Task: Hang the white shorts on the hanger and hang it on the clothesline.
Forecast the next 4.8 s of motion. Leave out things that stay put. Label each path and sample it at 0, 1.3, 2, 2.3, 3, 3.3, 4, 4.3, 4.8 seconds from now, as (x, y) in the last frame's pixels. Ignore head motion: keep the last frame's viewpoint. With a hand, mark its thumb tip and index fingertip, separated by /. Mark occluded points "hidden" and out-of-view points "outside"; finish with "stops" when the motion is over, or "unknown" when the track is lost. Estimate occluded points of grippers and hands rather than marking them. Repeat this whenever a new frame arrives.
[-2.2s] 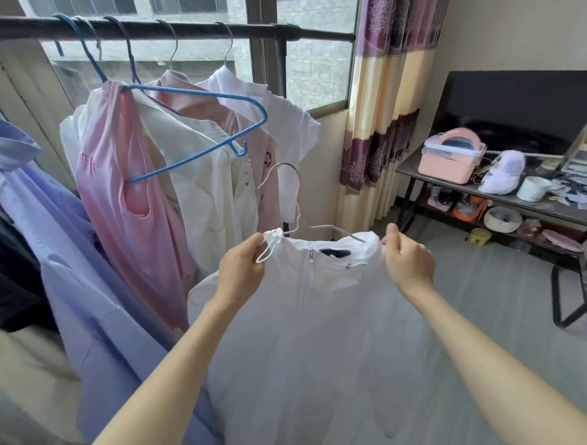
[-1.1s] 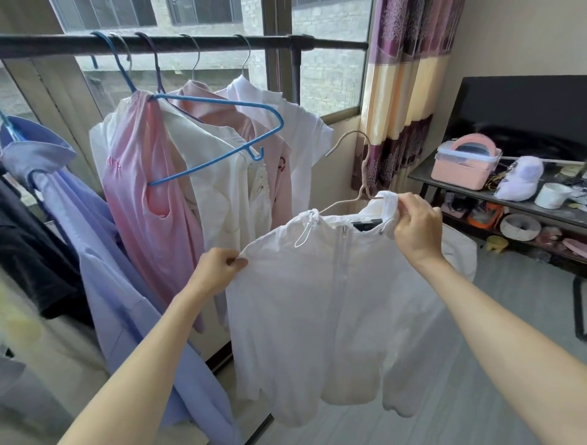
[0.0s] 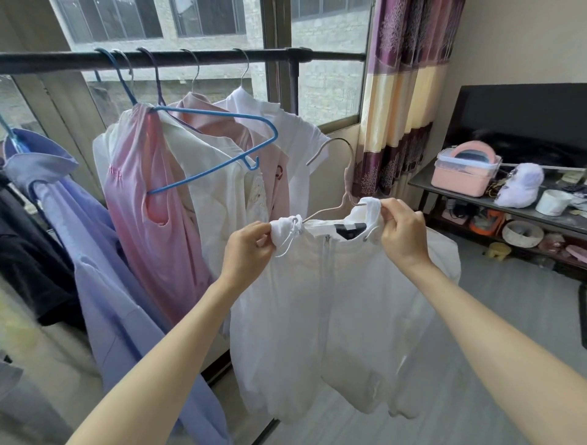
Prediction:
white sheer zip jacket: (335, 307) (308, 323) (331, 329) (331, 330) (331, 330) (326, 333) (287, 295) (278, 296) (286, 312)
pale pink wire hanger: (347, 202) (344, 211) (371, 213) (381, 215) (359, 217) (340, 213) (287, 178) (267, 187) (287, 199)
left hand: (276, 236)/(276, 240) (227, 232)/(228, 221) (259, 262)/(242, 237) (246, 252)/(251, 241) (256, 261)/(246, 272) (260, 250)/(256, 261) (217, 226)/(218, 237) (203, 231)/(212, 234) (222, 231)/(219, 247)
right hand: (390, 210)/(376, 208) (336, 194)/(336, 212) (367, 194)/(364, 215) (376, 193)/(374, 212) (351, 196)/(351, 215) (331, 192)/(331, 202) (384, 232)/(396, 221) (410, 217)/(402, 224) (397, 223)/(393, 207)

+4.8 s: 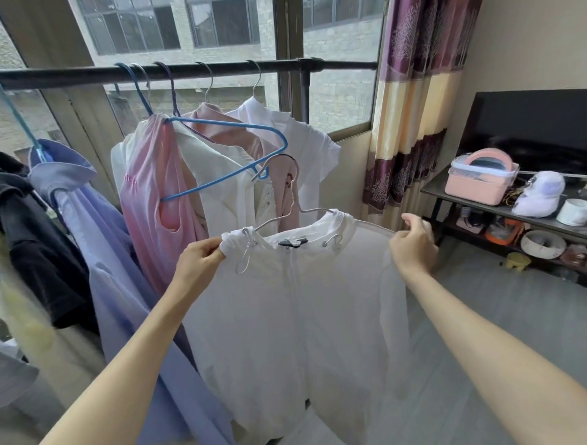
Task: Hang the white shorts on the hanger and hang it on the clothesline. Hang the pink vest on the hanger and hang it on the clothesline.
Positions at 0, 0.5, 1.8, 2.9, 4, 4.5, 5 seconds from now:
white sheer zip jacket: (293, 321) (296, 342) (85, 224) (177, 287) stops
pale pink wire hanger: (296, 207) (303, 210) (19, 106) hidden (69, 136) stops
pink vest: (158, 202) (158, 202) (158, 202) (132, 156) (341, 326) (355, 335) (325, 307)
blue plastic hanger: (200, 145) (200, 145) (200, 145) (174, 124) (409, 225) (424, 245) (402, 270)
left hand: (231, 239)/(228, 255) (232, 243)/(217, 259) outside (54, 106)/(34, 68) (347, 254)/(358, 255) (323, 277)/(295, 275) (274, 277)/(265, 280)
right hand: (408, 233)/(404, 217) (299, 208)/(300, 218) (64, 130)/(67, 139) (148, 65)/(161, 74) (395, 192)/(391, 199) (403, 213)/(403, 217) (412, 226)/(407, 236)

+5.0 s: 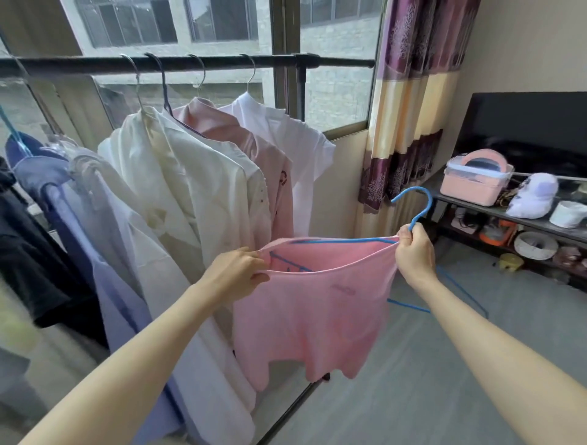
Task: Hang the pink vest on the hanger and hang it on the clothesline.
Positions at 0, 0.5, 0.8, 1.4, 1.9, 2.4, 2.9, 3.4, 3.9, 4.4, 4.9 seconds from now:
pink vest: (316, 307) (307, 340) (312, 348) (307, 334) (307, 336) (323, 337) (326, 330) (331, 296) (324, 293) (316, 301) (294, 315)
blue plastic hanger: (394, 271) (336, 275) (332, 279) (308, 262) (303, 258) (338, 245) (348, 241) (368, 185) (341, 187) (336, 200) (298, 233)
left hand: (264, 276)/(255, 279) (308, 262)/(305, 262) (305, 258)/(293, 249) (295, 244)/(262, 254) (288, 241)/(270, 255) (243, 243)/(242, 246) (255, 245)/(251, 248) (258, 186)/(256, 186) (242, 198)/(242, 203) (247, 205)/(250, 211) (227, 208)/(226, 202)
right hand: (405, 226)/(400, 236) (357, 234)/(349, 245) (353, 232)/(345, 244) (367, 243)/(359, 245) (338, 241)/(334, 236) (375, 230)/(372, 236) (384, 222)/(380, 226) (412, 165)/(410, 165) (387, 249)/(393, 248) (417, 229)/(430, 210) (302, 205)/(301, 212)

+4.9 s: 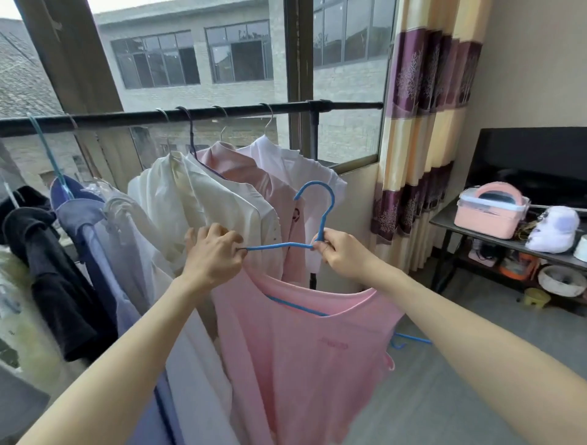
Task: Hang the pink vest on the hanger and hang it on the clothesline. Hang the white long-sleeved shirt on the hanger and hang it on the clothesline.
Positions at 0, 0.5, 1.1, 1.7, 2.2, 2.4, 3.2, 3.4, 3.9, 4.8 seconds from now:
pink vest: (307, 353) (218, 278) (173, 285) (192, 284) stops
blue plastic hanger: (312, 271) (174, 194) (133, 212) (181, 249) stops
white long-sleeved shirt: (188, 211) (188, 211) (188, 211) (213, 239) (266, 280) (309, 312) (403, 316) (414, 334) (381, 317) (374, 318)
white wire hanger: (169, 147) (169, 147) (169, 147) (160, 128) (273, 174) (316, 198) (392, 261) (403, 279) (382, 244) (383, 240)
left hand: (243, 244)/(242, 238) (148, 214)/(141, 201) (122, 221)/(119, 203) (147, 201)/(162, 203) (254, 209)/(247, 204) (314, 250)/(286, 238) (312, 240)/(320, 229) (317, 238)/(324, 232) (313, 241)/(309, 234) (363, 250)/(353, 255)
right hand: (315, 242)/(314, 249) (170, 147)/(162, 154) (120, 168)/(109, 174) (184, 156)/(186, 149) (287, 204)/(290, 210) (328, 222)/(328, 224) (436, 261)/(426, 270) (434, 261)/(427, 271) (409, 254)/(407, 263) (439, 272)/(423, 263)

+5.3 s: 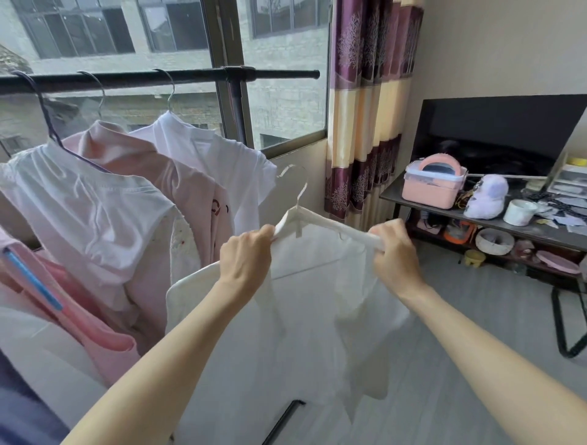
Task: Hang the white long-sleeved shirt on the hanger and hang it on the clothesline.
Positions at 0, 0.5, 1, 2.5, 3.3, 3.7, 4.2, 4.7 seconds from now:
white long-sleeved shirt: (293, 321) (283, 324) (294, 316) (280, 310) (284, 306) (271, 305) (272, 298) (280, 304)
white wire hanger: (298, 206) (302, 217) (311, 212) (276, 202) (268, 206) (262, 205) (250, 199) (270, 199)
left hand: (261, 237)/(264, 235) (276, 238)/(256, 255) (263, 256)/(244, 219) (262, 220)/(259, 228) (256, 222)/(245, 240) (249, 222)/(240, 239) (236, 214)/(238, 221) (256, 215)/(255, 224)
right hand: (381, 244)/(370, 236) (309, 222)/(307, 214) (308, 212)/(307, 222) (329, 254)/(332, 271) (323, 235)/(325, 246) (352, 239)/(349, 234) (404, 238)/(397, 235) (380, 227)/(374, 214)

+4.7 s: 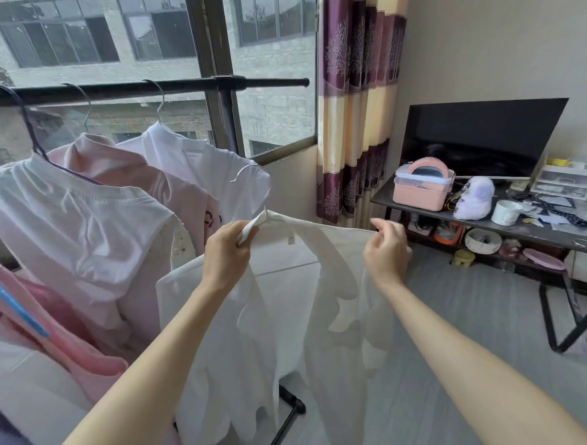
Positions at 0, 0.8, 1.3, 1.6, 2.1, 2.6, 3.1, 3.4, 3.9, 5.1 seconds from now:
white long-sleeved shirt: (280, 317) (323, 329) (339, 319) (331, 308) (302, 288) (283, 288) (277, 301) (259, 331) (132, 288) (75, 326)
white wire hanger: (266, 209) (361, 205) (342, 223) (340, 202) (296, 170) (283, 174) (264, 194) (198, 231) outside outside
white blouse with lace trim: (92, 252) (92, 252) (92, 252) (92, 252) (92, 252) (92, 252) (92, 252) (92, 252) hidden (135, 232)
dark purple hanger: (39, 150) (39, 150) (39, 150) (39, 150) (39, 150) (39, 150) (39, 150) (39, 150) hidden (67, 118)
left hand: (252, 226)/(252, 235) (245, 255)/(243, 245) (286, 252)/(280, 231) (303, 231)/(289, 246) (266, 207)/(255, 226) (246, 201)/(227, 219) (227, 212)/(212, 229) (176, 233)/(179, 228) outside (42, 189)/(23, 167)
right hand: (378, 234)/(371, 221) (361, 201)/(358, 219) (346, 217)/(332, 227) (358, 197)/(352, 188) (371, 216)/(373, 228) (325, 186)/(325, 183) (298, 220)/(307, 232) (241, 242)/(255, 254) (30, 147)/(43, 167) (124, 144)/(141, 168)

